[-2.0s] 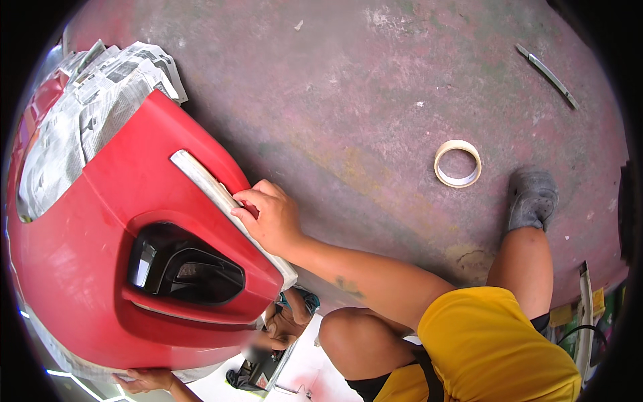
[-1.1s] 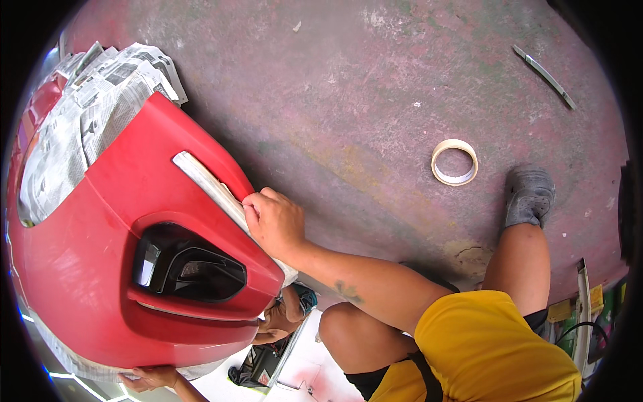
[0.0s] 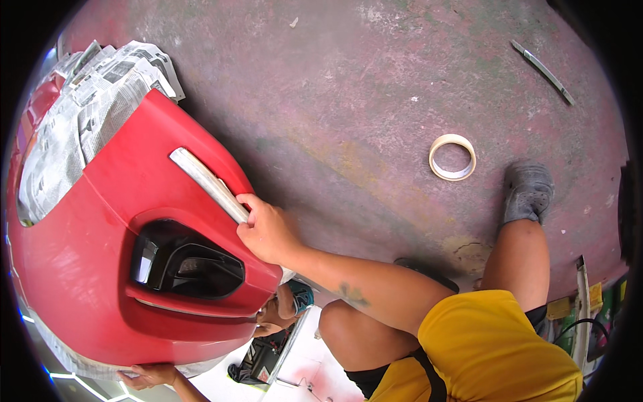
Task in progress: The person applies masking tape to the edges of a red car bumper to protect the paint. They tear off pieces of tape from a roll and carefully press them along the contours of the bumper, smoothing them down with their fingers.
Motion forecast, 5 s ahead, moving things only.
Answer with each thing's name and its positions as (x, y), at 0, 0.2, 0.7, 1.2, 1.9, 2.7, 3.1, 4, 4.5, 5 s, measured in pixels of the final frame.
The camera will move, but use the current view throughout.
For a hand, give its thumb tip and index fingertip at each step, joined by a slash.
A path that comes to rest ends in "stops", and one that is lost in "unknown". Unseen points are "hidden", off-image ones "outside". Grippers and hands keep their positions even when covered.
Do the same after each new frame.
roll of masking tape: (452, 158) (452, 158) (452, 158) (452, 158) (452, 158) (452, 158) (452, 158) (452, 158) (454, 145) (374, 330)
slim metal utility knife: (543, 72) (543, 72) (543, 72) (257, 186) (239, 197) (274, 218) (233, 191) (442, 129) (534, 117) (534, 117)
left hand: (130, 367)/(115, 370) (129, 363)/(114, 367) (129, 359)/(115, 364) (131, 362)/(115, 367) (131, 366)/(117, 370) (129, 364)/(116, 369) (130, 363)/(116, 367) (126, 352)/(112, 359) (125, 332)/(110, 350) (160, 385)/(143, 395)
right hand: (245, 221)/(240, 205) (267, 233)/(265, 224) (558, 103)/(558, 86) (276, 199)/(269, 191) (254, 208)/(246, 199) (291, 225)/(282, 218) (233, 218)/(234, 179) (357, 153)/(364, 122) (457, 156)/(457, 139) (379, 309)/(374, 287)

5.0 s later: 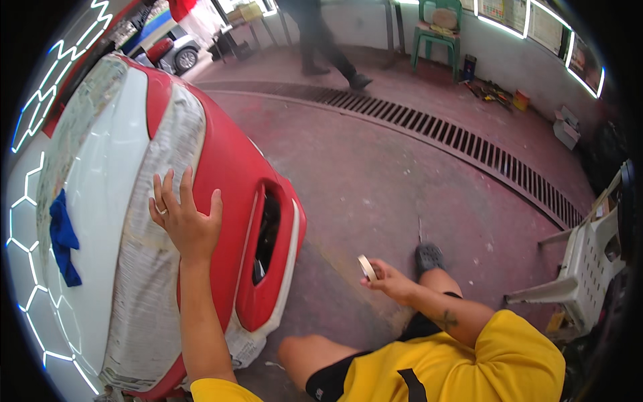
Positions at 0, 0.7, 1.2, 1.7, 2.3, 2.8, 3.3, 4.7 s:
roll of masking tape: (368, 269) (349, 303) (361, 323) (367, 329) (365, 332) (361, 323) (359, 321) (340, 307)
left hand: (221, 198)/(200, 176) (348, 320)/(335, 306) (360, 334)/(347, 325) (357, 333)/(355, 328) (357, 334)/(355, 331) (366, 332)/(355, 326) (363, 332)/(353, 327) (326, 320)/(323, 319)
right hand: (366, 280)/(362, 266) (355, 321)/(342, 307) (365, 336)/(352, 327) (375, 341)/(364, 332) (373, 340)/(365, 337) (369, 337)/(367, 334) (365, 336)/(363, 334) (342, 309)/(327, 295)

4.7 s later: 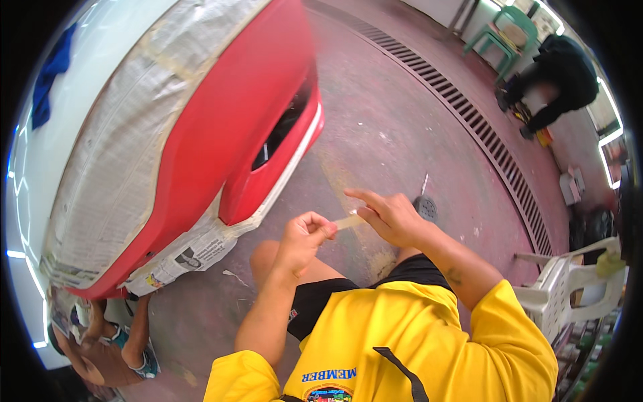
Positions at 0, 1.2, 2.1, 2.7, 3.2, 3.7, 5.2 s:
roll of masking tape: (358, 214) (394, 198) stops
short piece of masking tape: (346, 222) (343, 183) (342, 188) (338, 188) (295, 152) (296, 146) (293, 150)
left hand: (333, 227)/(328, 225) (346, 214)/(346, 193) (337, 213)/(345, 195) (317, 170)/(321, 140) (151, 19)/outside (149, 16)/outside (163, 15)/outside
right hand: (360, 217)/(348, 196) (344, 179)/(338, 189) (339, 188)/(336, 192) (338, 187)/(338, 189) (296, 156)/(296, 161) (297, 152)/(297, 156) (293, 154)/(294, 146)

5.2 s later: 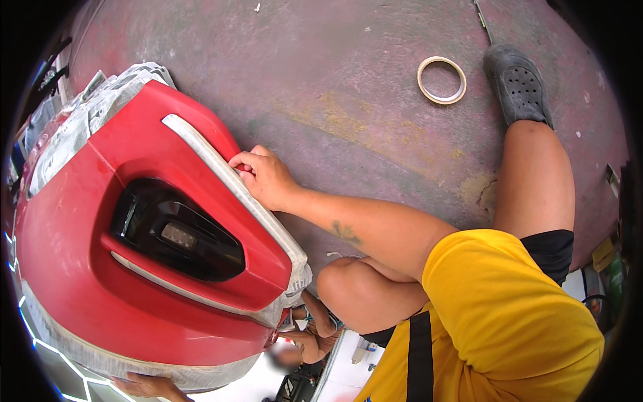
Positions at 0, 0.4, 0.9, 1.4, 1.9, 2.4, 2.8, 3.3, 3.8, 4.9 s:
short piece of masking tape: (239, 171) (245, 181) (241, 178) (250, 188) (246, 177) (241, 165) (238, 167) (239, 175) (241, 181) hidden
right hand: (245, 173)/(234, 166) (251, 187)/(249, 179) (253, 184)/(251, 186) (256, 190)/(256, 190) (260, 185)/(260, 184) (253, 175)/(252, 173) (254, 173)/(254, 173) (252, 180)/(257, 180) (252, 183)/(251, 179) (254, 197)/(251, 184)

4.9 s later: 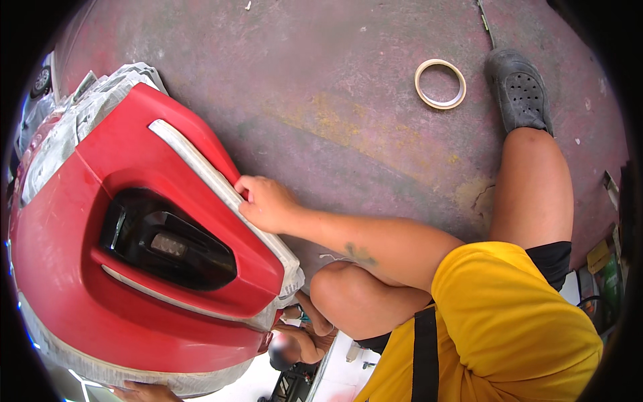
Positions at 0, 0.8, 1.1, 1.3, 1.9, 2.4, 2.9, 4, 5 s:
left hand: (124, 382)/(109, 384) (123, 382)/(108, 382) (120, 380)/(107, 380) (122, 382)/(107, 386) (125, 390)/(112, 395) (125, 392)/(113, 398) (124, 396)/outside (124, 396)/(108, 401) (130, 398)/(112, 401)
right hand: (245, 202)/(242, 189) (238, 206)/(226, 176) (250, 213)/(231, 178) (274, 234)/(259, 208) (315, 193)/(310, 186) (313, 230)/(302, 222) (315, 243)/(300, 227) (292, 278)/(277, 246) (304, 271)/(291, 243)

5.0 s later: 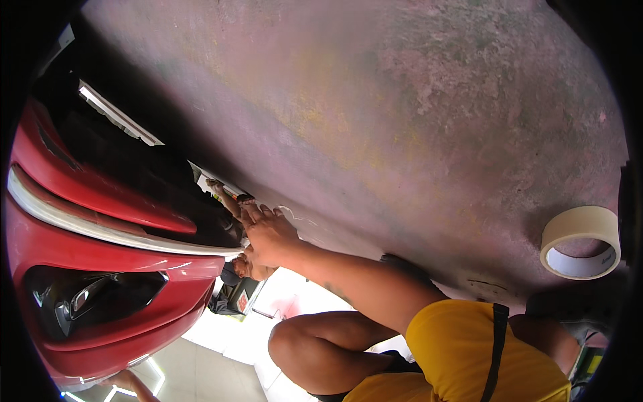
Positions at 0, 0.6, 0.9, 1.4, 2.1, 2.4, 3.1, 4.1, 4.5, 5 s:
roll of masking tape: (581, 243) (581, 243) (581, 243) (581, 243) (578, 232) outside outside outside (277, 389) (264, 399)
right hand: (250, 255)/(241, 211) (209, 267)/(208, 236) (192, 267)/(208, 242) (449, 345)/(488, 339) (558, 283)/(565, 272) outside outside outside (287, 395)/(287, 396) outside/(227, 399)

